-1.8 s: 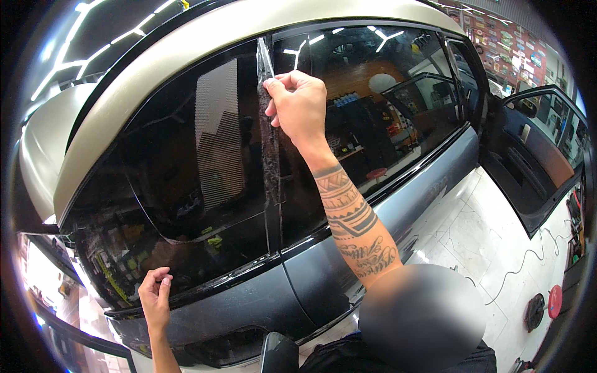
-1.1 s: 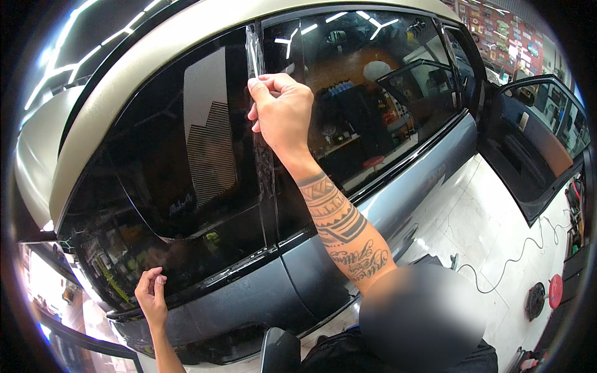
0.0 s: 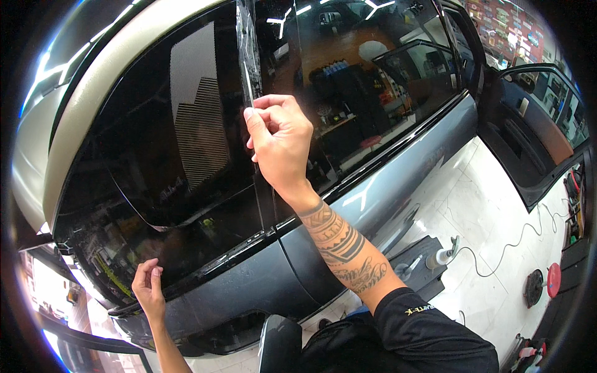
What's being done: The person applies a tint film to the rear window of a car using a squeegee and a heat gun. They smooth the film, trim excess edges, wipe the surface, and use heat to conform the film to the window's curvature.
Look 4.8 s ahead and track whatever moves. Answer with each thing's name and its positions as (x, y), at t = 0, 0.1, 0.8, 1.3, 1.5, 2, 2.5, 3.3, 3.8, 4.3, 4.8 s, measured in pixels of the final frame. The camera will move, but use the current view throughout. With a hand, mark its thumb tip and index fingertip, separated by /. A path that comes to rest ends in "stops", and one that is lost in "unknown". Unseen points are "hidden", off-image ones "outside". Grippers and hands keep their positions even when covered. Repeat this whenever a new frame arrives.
silver utility knife: (249, 90) (248, 99) (255, 146) (259, 170) (257, 181) (258, 193) (256, 192) (290, 200) (293, 169) (275, 199) (295, 170)
straight clear film strip: (248, 61) (248, 61) (248, 61) (248, 61) (248, 61) (248, 61) (248, 61) (248, 61) (253, 92) (244, 92) (276, 73)
left hand: (155, 269)/(157, 263) (155, 269)/(156, 263) (154, 269)/(156, 263) (155, 268)/(156, 261) (160, 268)/(162, 261) (251, 221)/(250, 207) (260, 214)/(255, 209) (247, 211)/(248, 200) (248, 188)/(248, 182) (257, 194)/(251, 191) (275, 177)/(270, 173)
right hand: (246, 113)/(248, 120) (246, 123)/(249, 129) (255, 168)/(258, 176) (261, 193)/(264, 200) (261, 204)/(264, 209) (263, 216)/(266, 218) (255, 226)/(260, 227) (292, 224)/(286, 228) (279, 180)/(277, 163) (282, 176)/(262, 173) (302, 153)/(279, 151)

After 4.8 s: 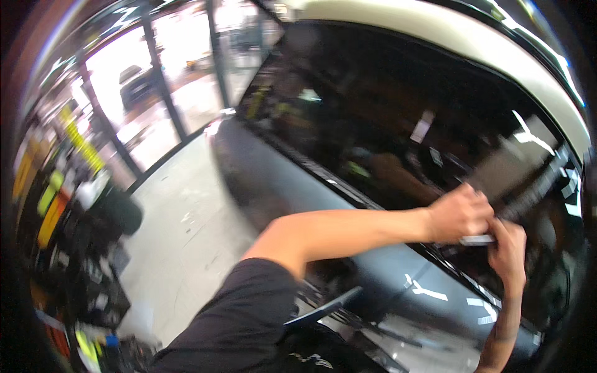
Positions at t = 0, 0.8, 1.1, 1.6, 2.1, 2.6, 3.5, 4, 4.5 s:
silver utility knife: (478, 240) (455, 231) (456, 231) (452, 232) (465, 236) (516, 205) (516, 289) (507, 330) (504, 270)
straight clear film strip: (534, 191) (526, 183) (527, 181) (527, 179) (524, 184) (538, 170) (473, 356) hidden hidden
left hand: (470, 228)/(472, 223) (460, 220)/(469, 215) (460, 221)/(467, 216) (456, 224)/(464, 215) (452, 204)/(471, 197) (419, 187)/(437, 180) (421, 225)/(427, 220) (391, 160)/(393, 140) (396, 140)/(390, 133)
right hand: (490, 238)/(487, 221) (474, 233)/(474, 220) (472, 231)/(475, 225) (471, 234)/(476, 229) (466, 234)/(489, 232) (525, 217)/(527, 222) outside (499, 322)/(501, 325) (495, 258)/(499, 261)

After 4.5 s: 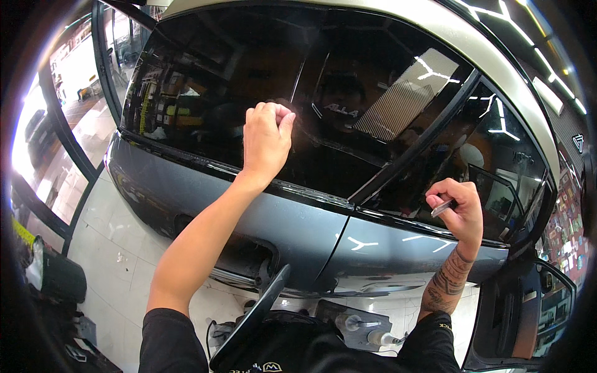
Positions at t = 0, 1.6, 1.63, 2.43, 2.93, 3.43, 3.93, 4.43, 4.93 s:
silver utility knife: (443, 207) (449, 238) (449, 238) (421, 213) (386, 205) (365, 201) (369, 206) (371, 205) (403, 201)
curved clear film strip: (291, 110) (302, 132) (303, 132) (299, 126) (331, 144) (379, 161) (382, 158) (387, 158) (380, 154)
left hand: (291, 112)/(283, 107) (294, 117)/(290, 120) (294, 117)/(292, 122) (313, 130)/(307, 139) (308, 133)/(310, 136) (365, 154)/(365, 159) (375, 161)/(374, 166) (378, 159)/(377, 165) (382, 160)/(378, 165)
right hand: (429, 198)/(433, 200) (434, 227)/(438, 226) (435, 228)/(439, 227) (411, 213)/(415, 210) (391, 179)/(396, 176) (382, 174)/(386, 168) (383, 178)/(386, 168) (384, 179)/(388, 166) (400, 190)/(408, 182)

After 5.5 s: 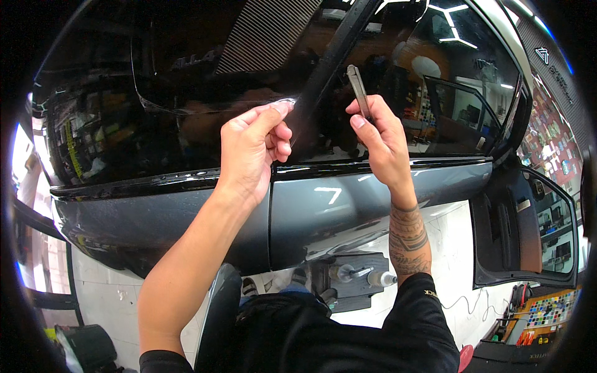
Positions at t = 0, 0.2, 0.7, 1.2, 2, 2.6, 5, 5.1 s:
silver utility knife: (360, 95) (350, 92) (372, 99) (285, 93) (229, 88) (127, 154) hidden (455, 251)
curved clear film strip: (275, 103) (276, 101) (152, 119) (155, 120) (159, 121) (145, 124) hidden hidden
left hand: (284, 104)/(290, 108) (288, 104)/(292, 108) (158, 117)/(164, 119) (152, 112)/(158, 117) (155, 105)/(162, 109) (153, 180)/(166, 165) (448, 282)/(433, 280) (453, 269)/(452, 268)
right hand: (352, 117)/(352, 114) (356, 116)/(352, 115) (378, 125)/(368, 121) (302, 116)/(297, 110) (249, 113)/(243, 104) (161, 172)/(166, 158) (474, 322)/(479, 318) (472, 307)/(476, 304)

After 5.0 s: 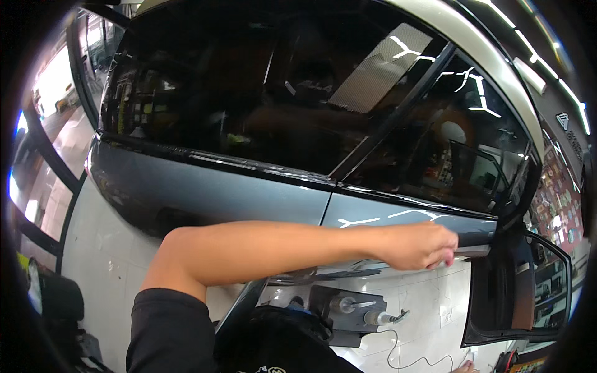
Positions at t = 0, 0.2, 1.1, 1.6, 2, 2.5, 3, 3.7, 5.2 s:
silver utility knife: hidden (454, 236) (339, 190) (305, 191) hidden hidden hidden hidden hidden
gray microfiber cloth: (215, 343) (215, 343) (215, 343) (215, 343) (215, 343) (207, 341) (194, 360) (123, 202) (359, 173)
left hand: (451, 261)/(439, 266) (454, 248)/(453, 250) (354, 199)/(355, 193) (205, 224)/(214, 179) (192, 346)/(195, 344) (214, 352)/(205, 345) (181, 363)/(175, 356) (81, 208)/(61, 170) (241, 212)/(247, 197)
right hand: (466, 351)/(470, 348) (466, 328)/(469, 326) (362, 244)/(360, 224) (311, 215)/(308, 223) (277, 366)/(263, 352) (250, 354)/(218, 335) (251, 242)/(246, 215) (134, 200)/(136, 187) (366, 164)/(358, 151)

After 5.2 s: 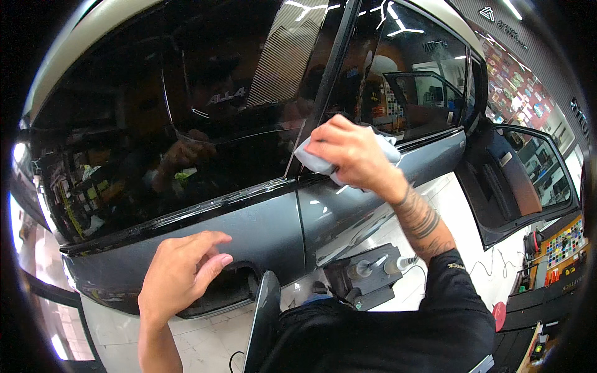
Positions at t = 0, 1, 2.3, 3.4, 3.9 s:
gray microfiber cloth: (326, 159) (287, 181) (296, 169) (351, 177) (315, 134)
left hand: (230, 263)/(227, 244) (221, 269)/(222, 254) (203, 162)/(200, 143) (210, 135)/(243, 113) (214, 130)/(248, 110)
right hand: (331, 147)/(316, 139) (281, 156)/(270, 124) (277, 118)/(274, 112) (350, 156)/(346, 134) (280, 92)/(273, 81)

